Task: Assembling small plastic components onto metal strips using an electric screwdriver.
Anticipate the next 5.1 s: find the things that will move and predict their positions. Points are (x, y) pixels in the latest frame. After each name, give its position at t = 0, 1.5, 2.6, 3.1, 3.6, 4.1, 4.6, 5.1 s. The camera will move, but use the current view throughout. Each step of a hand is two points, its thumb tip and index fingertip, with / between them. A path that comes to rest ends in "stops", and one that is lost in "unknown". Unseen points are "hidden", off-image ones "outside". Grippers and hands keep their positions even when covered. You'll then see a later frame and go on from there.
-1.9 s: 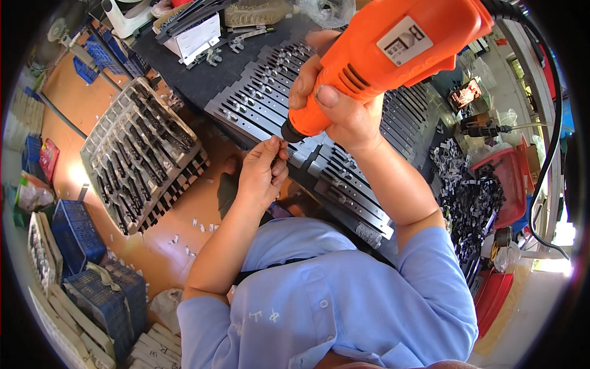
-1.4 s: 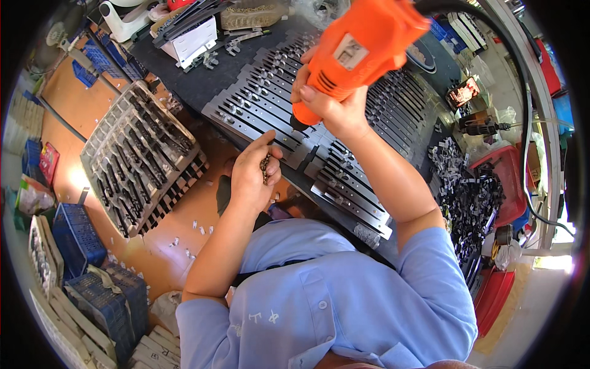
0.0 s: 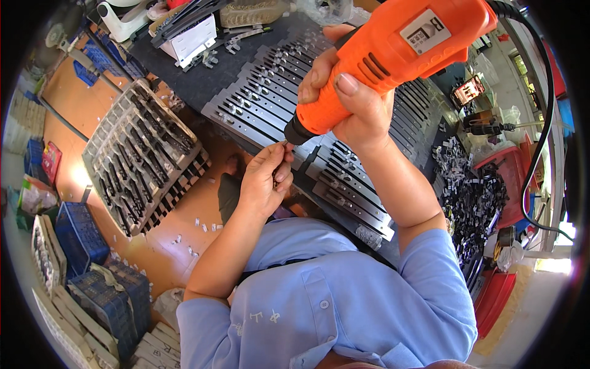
orange electric screwdriver: (383, 54) (338, 58) (366, 54) (348, 55) (411, 54) (372, 49) (357, 49) (421, 47)
handful of small brass screws: (277, 172) hidden (278, 170) (283, 164) (287, 157) (283, 166) (287, 157) (291, 148)
left hand: (277, 147)/(287, 148) (266, 146)/(272, 145) (279, 147)/(288, 134) (275, 143)/(277, 148) (281, 131)/(291, 146) (280, 141)/(291, 134) (283, 137)/(288, 135) (288, 126)/(297, 134)
right hand: (341, 81)/(328, 29) (289, 100)/(296, 68) (313, 91)/(319, 54) (302, 95)/(308, 63) (363, 86)/(337, 24) (322, 79)/(328, 51) (313, 84)/(319, 57) (377, 67)/(359, 15)

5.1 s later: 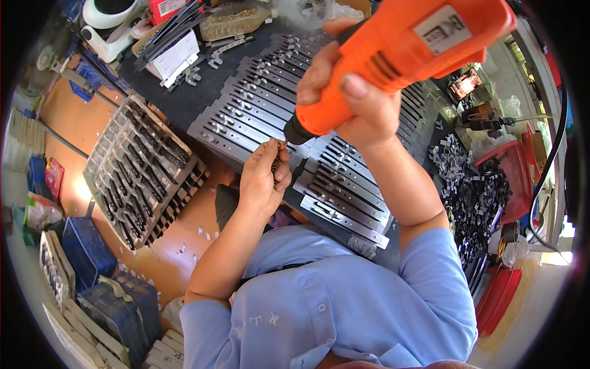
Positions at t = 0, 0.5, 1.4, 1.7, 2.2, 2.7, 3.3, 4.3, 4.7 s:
orange electric screwdriver: (396, 54) (379, 48) (330, 38) (363, 29) (353, 36) (326, 37) (369, 32) (338, 34) (344, 30)
handful of small brass screws: (276, 164) (272, 165) (262, 159) (276, 156) (250, 141) (262, 143) (278, 147) (280, 136) (281, 131)
left hand: (272, 141)/(281, 149) (269, 135)/(282, 133) (257, 136)/(267, 138) (273, 133)/(281, 140) (244, 125)/(255, 117) (268, 129)/(272, 128) (277, 122)/(285, 128) (278, 119)/(283, 123) (277, 109)/(286, 119)
right hand: (343, 84)/(325, 23) (317, 79)/(317, 38) (290, 76)/(302, 54) (314, 68)/(316, 30) (314, 60)/(318, 34) (292, 66)/(298, 48) (331, 48)/(320, 14) (305, 61)/(311, 43) (313, 55)/(318, 35)

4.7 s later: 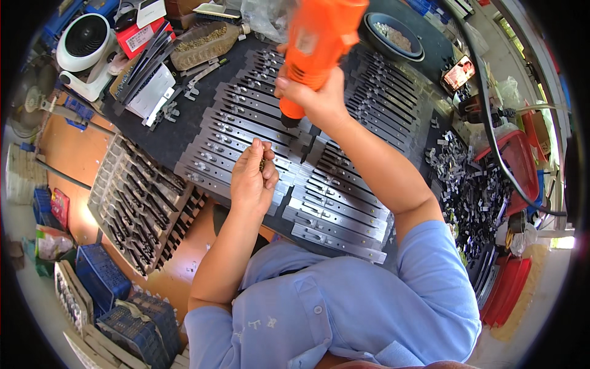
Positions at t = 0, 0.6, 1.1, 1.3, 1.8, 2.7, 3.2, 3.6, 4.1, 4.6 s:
orange electric screwdriver: (313, 46) (361, 41) (309, 39) (312, 40) (344, 30) (371, 33) (308, 32) (318, 28) (349, 27) (353, 31)
handful of small brass screws: (263, 164) (270, 155) (273, 153) (273, 152) (276, 150) (276, 147) (267, 149) (270, 148) (274, 146) (269, 149)
left hand: (255, 142)/(267, 150) (262, 130)/(283, 134) (263, 138)/(266, 136) (263, 134)/(267, 137) (269, 125)/(280, 134) (268, 121)/(282, 134) (262, 128)/(268, 126) (264, 126)/(269, 125) (269, 122)/(282, 125) (266, 125)/(280, 130)
right hand: (281, 83)/(285, 57) (313, 71)/(305, 31) (278, 73)/(282, 53) (279, 74)/(282, 54) (312, 52)/(300, 18) (324, 62)/(312, 22) (279, 65)/(281, 48) (282, 58)/(290, 42) (314, 47)/(303, 13) (329, 42)/(307, 10)

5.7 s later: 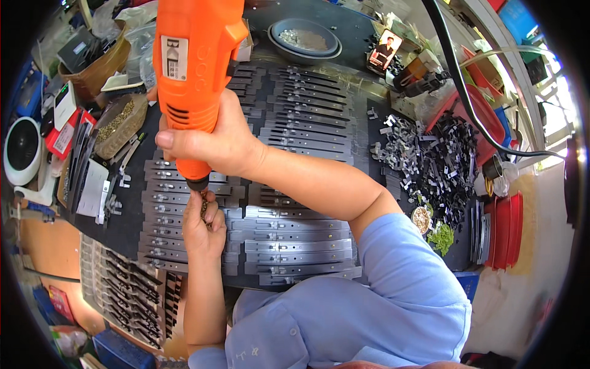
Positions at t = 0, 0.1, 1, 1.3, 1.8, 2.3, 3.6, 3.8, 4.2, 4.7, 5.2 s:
orange electric screwdriver: (194, 74) (200, 72) (218, 94) (222, 88) (196, 90) (216, 81) (215, 77) (214, 76) (240, 74) (238, 63) hidden
handful of small brass screws: (204, 208) (205, 210) (209, 210) (208, 211) (208, 211) (207, 211) hidden hidden (218, 199) stops
left hand: (189, 191)/(203, 190) (191, 192)/(204, 192) (194, 193)/(209, 198) (191, 193)/(209, 199) (199, 199)/(202, 194) (194, 192)/(205, 191) (203, 188)/(209, 188) (203, 186)/(209, 182) (207, 181)/(217, 181) (209, 179)/(216, 170) (209, 180)/(217, 173)
right hand: (161, 146)/(166, 110) (165, 144)/(169, 108) (190, 133)/(171, 87) (193, 128)/(171, 85) (179, 138)/(176, 117) (185, 131)/(181, 96) (195, 120)/(195, 101) (194, 120)/(195, 101) (210, 106)/(194, 71) (208, 106)/(205, 76) unknown

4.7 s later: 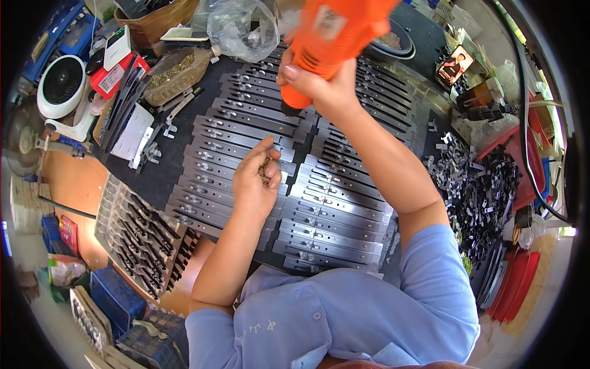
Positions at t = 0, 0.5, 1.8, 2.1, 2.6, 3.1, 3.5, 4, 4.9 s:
orange electric screwdriver: (324, 39) hidden (318, 32) (308, 32) (320, 28) (347, 26) (342, 23) (309, 26) (332, 21)
handful of small brass screws: (265, 171) (267, 171) (254, 158) (261, 152) (273, 140) (285, 128) (278, 125) (267, 128) (276, 128)
left hand: (262, 148)/(271, 140) (262, 149)/(271, 144) (256, 141)/(263, 134) (264, 121)/(267, 126) (269, 100)/(277, 111) (277, 102)/(289, 119) (270, 100)/(291, 111) (265, 106)/(270, 105) (271, 103)/(285, 111)

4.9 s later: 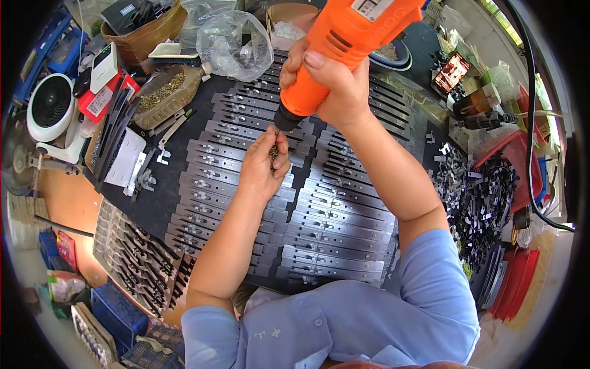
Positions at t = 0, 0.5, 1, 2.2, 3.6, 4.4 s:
orange electric screwdriver: (336, 44) (299, 34) (300, 35) (354, 50) (368, 31) (361, 27)
handful of small brass screws: (274, 154) (267, 152) hidden (275, 153) hidden (286, 124)
left hand: (268, 128)/(282, 135) (263, 129)/(270, 128) (265, 129)/(269, 127) (271, 130)/(281, 138) (284, 107)/(287, 112) (287, 101)/(294, 100)
right hand: (306, 60)/(298, 26) (272, 59)/(279, 42) (271, 62)/(278, 45) (318, 65)/(308, 26) (340, 34)/(339, 12) (335, 39)/(335, 17)

